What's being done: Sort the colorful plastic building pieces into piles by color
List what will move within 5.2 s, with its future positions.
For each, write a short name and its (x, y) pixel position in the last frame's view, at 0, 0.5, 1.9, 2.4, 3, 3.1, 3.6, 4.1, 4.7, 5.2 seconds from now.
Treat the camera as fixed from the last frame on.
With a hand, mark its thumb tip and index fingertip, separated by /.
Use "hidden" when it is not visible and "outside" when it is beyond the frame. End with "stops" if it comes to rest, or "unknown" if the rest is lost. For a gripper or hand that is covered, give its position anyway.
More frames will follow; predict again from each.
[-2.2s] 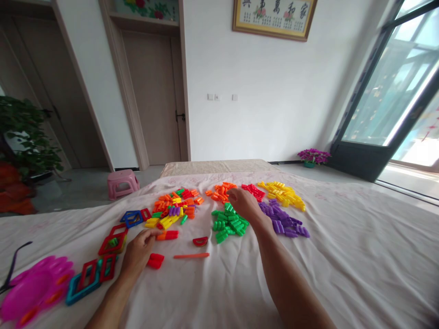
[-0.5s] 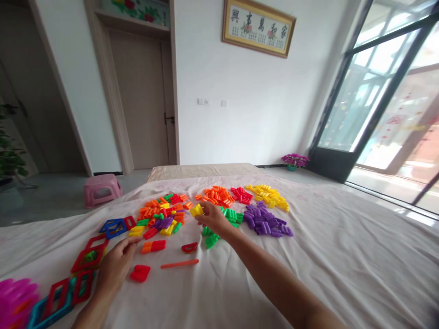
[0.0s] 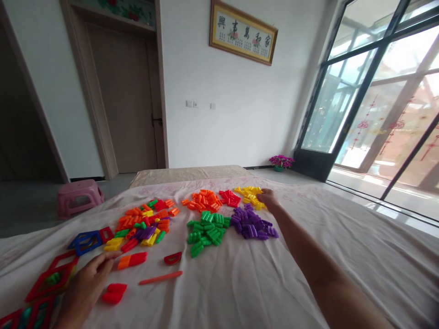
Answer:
purple building block: (146, 233) (146, 233) (226, 204) hidden hidden hidden hidden hidden hidden hidden
red building block: (138, 259) (138, 259) (138, 259) (138, 259) (138, 259) (138, 259) (138, 259) (138, 259) (138, 256) (155, 249)
left hand: (112, 259)/(117, 255) (110, 257)/(115, 254) (109, 259)/(115, 255) (106, 260)/(114, 255) (104, 259)/(113, 254) (104, 260)/(114, 254) (104, 261)/(114, 254) (108, 258)/(117, 253) (125, 262)/(127, 256) (126, 262)/(126, 257)

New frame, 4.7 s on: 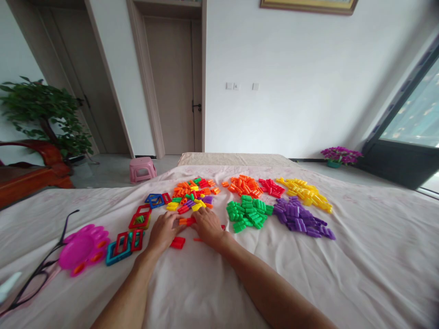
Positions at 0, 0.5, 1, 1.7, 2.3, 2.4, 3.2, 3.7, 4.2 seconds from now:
red building block: (191, 220) (204, 218) (268, 183) hidden hidden hidden hidden hidden hidden
red building block: (178, 242) (178, 242) (178, 242) (178, 242) (179, 244) (188, 234) hidden hidden hidden
left hand: (182, 222)/(183, 218) (183, 222)/(182, 219) (170, 212)/(173, 212) (167, 212)/(170, 211) (168, 212)/(170, 211) (169, 213)/(170, 211) (171, 215)/(172, 213) (171, 216)/(172, 214) (184, 217)/(183, 213)
right hand: (192, 224)/(193, 219) (205, 221)/(206, 216) (271, 187)/(270, 185) (223, 216)/(215, 215) (181, 249)/(181, 245) (190, 238)/(189, 234) (257, 198)/(250, 192) (223, 254)/(214, 253) (223, 251)/(217, 253)

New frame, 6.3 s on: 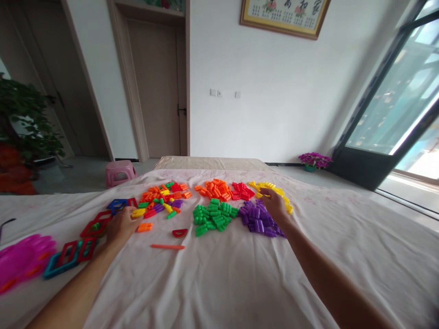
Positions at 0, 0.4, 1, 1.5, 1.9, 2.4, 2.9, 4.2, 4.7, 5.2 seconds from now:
yellow building block: (139, 213) (174, 216) (261, 193) hidden hidden hidden hidden hidden hidden hidden
small yellow building piece: (168, 208) (168, 208) (168, 208) (168, 208) (168, 208) (168, 208) (168, 208) (168, 208) (167, 206) (184, 198)
left hand: (142, 215)/(135, 212) (170, 225)/(167, 212) (138, 231)/(133, 220) (140, 233)/(140, 226) (141, 232)/(141, 224) (143, 231)/(143, 224) (143, 232)/(143, 225) (135, 215)/(138, 215) stops
right hand: (263, 197)/(259, 190) (197, 228)/(193, 219) (259, 188)/(259, 187) (246, 222)/(238, 218) (233, 240)/(224, 238) (234, 241)/(224, 238) (234, 240)/(224, 238) (212, 233)/(204, 233) (166, 208)/(170, 207) (183, 200)/(185, 201)

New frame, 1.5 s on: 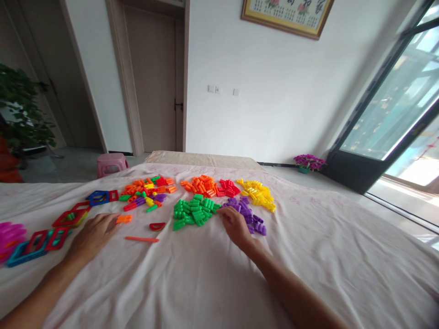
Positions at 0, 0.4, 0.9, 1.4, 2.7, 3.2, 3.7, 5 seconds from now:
small yellow building piece: (150, 202) (150, 202) (150, 202) (150, 202) (150, 202) (149, 198) (166, 191) hidden
left hand: (118, 224)/(119, 217) (119, 223)/(120, 215) (120, 223)/(122, 215) (120, 223)/(122, 217) (114, 206)/(118, 206) stops
right hand: (224, 217)/(216, 213) (210, 234)/(201, 232) (211, 235)/(202, 232) (210, 234)/(201, 232) (189, 227)/(181, 226) (147, 201)/(152, 200) (164, 193)/(167, 194) (197, 198)/(196, 202)

